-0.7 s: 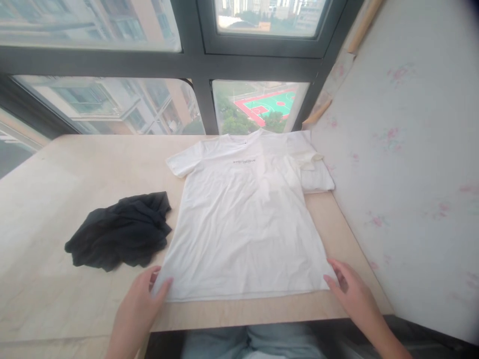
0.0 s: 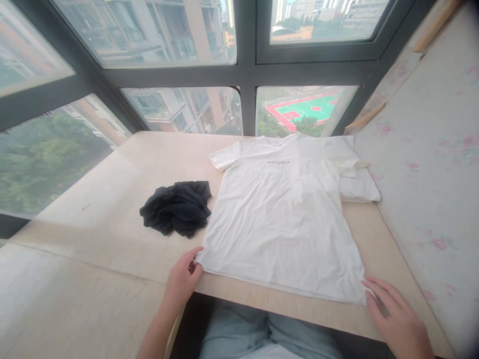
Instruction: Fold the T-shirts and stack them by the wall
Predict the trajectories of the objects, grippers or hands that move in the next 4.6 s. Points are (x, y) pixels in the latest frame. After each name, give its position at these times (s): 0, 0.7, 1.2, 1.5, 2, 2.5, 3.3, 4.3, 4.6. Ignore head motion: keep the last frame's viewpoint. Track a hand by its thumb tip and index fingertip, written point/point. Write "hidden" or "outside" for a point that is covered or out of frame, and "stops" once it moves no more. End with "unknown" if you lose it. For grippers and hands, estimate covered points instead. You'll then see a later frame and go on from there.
left hand: (200, 263)/(203, 250) (184, 259)/(184, 257) (188, 272)/(188, 272) (186, 279)/(186, 280) (249, 230)/(247, 215) (222, 247)/(216, 228) (262, 225)/(259, 207) (256, 184)/(253, 174) (256, 183)/(253, 175)
right hand: (369, 297)/(364, 285) (399, 299)/(396, 293) (397, 321)/(397, 317) (386, 325)/(384, 326) (297, 230)/(295, 216) (341, 266)/(346, 246) (294, 228)/(295, 212) (349, 161)/(351, 162) (350, 155)/(356, 159)

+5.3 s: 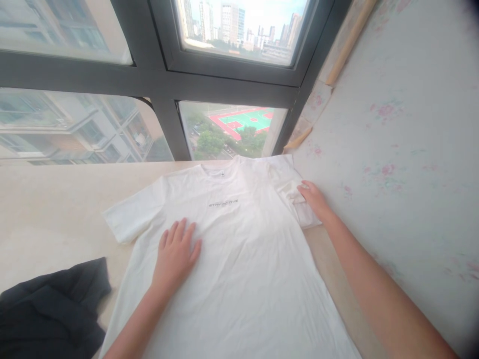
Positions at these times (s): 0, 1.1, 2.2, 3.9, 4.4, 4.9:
white T-shirt with small chest lettering: hidden (225, 268) (208, 264) (240, 270) (259, 266) (255, 279)
left hand: (197, 240)/(194, 226) (147, 238)/(141, 230) (130, 228)/(106, 215) unknown

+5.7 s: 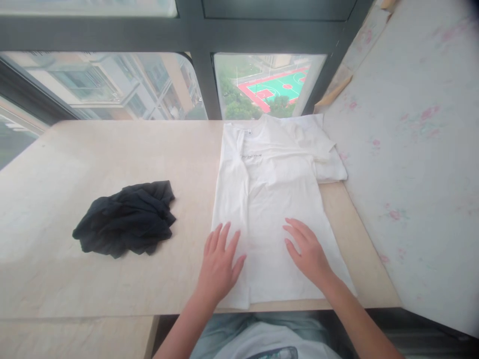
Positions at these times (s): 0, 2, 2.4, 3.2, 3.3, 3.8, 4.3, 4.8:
white T-shirt with small chest lettering: (271, 201) (266, 206) (267, 207) (263, 205) (263, 205) (271, 195) (274, 189) (268, 191)
left hand: (240, 257)/(240, 237) (343, 282)/(341, 285) unknown
right hand: (289, 241)/(283, 228) (321, 142)/(321, 138) (317, 130)/(318, 126) (306, 154)/(307, 139) (310, 154)/(305, 142) (306, 158)/(308, 147) (313, 156)/(307, 155) (311, 160)/(305, 158)

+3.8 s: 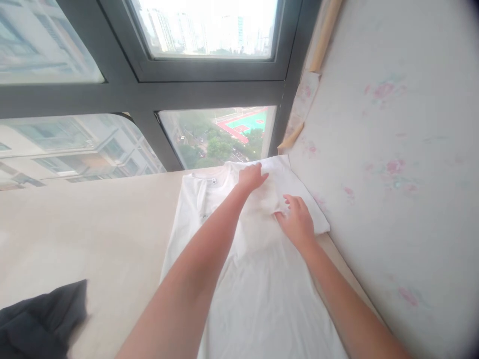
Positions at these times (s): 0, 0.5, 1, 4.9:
white T-shirt with small chest lettering: (247, 271) (249, 260) (242, 266) (244, 281)
right hand: (281, 212)/(281, 198) (288, 211)/(281, 210) (287, 215)/(280, 212) (263, 169)/(264, 166)

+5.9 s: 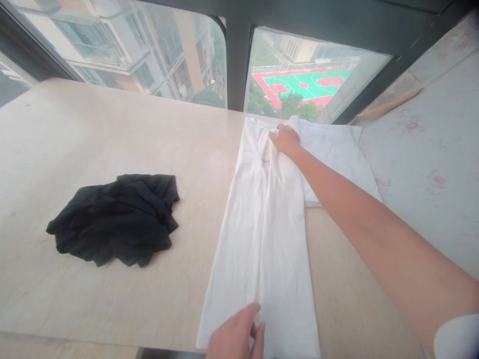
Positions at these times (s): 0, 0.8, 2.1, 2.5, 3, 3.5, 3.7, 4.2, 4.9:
white T-shirt with small chest lettering: (265, 214) (254, 216) (253, 203) (253, 207) (259, 212) (257, 215) (256, 214) (258, 228) (258, 230)
right hand: (270, 132)/(276, 129) (230, 157)/(237, 145) (272, 146)/(269, 140) (282, 300)/(274, 296) (264, 346)/(255, 344) (283, 358)/(274, 345) (298, 358)/(292, 338) outside outside

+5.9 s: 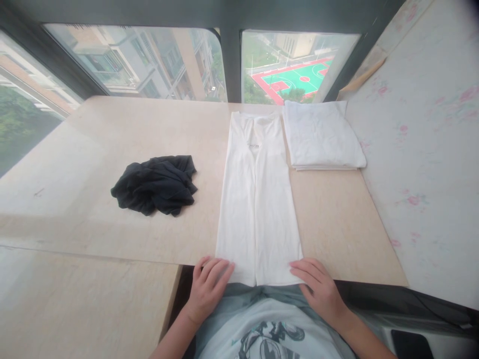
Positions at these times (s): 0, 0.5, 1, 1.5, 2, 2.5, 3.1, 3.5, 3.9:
white T-shirt with small chest lettering: (257, 187) (257, 188) (258, 196) (256, 194) (251, 162) (250, 160) (252, 148) (253, 146) (261, 137)
left hand: (222, 274)/(234, 267) (226, 272)/(231, 269) (225, 279)/(233, 279) (224, 245)/(232, 245) unknown
right hand: (305, 278)/(291, 273) (305, 277)/(293, 273) (311, 283)/(298, 279) (313, 244)/(303, 244) (273, 108)/(275, 109) (270, 125)/(272, 124) (287, 170)/(286, 170) (280, 164)/(281, 165) (324, 103)/(327, 108)

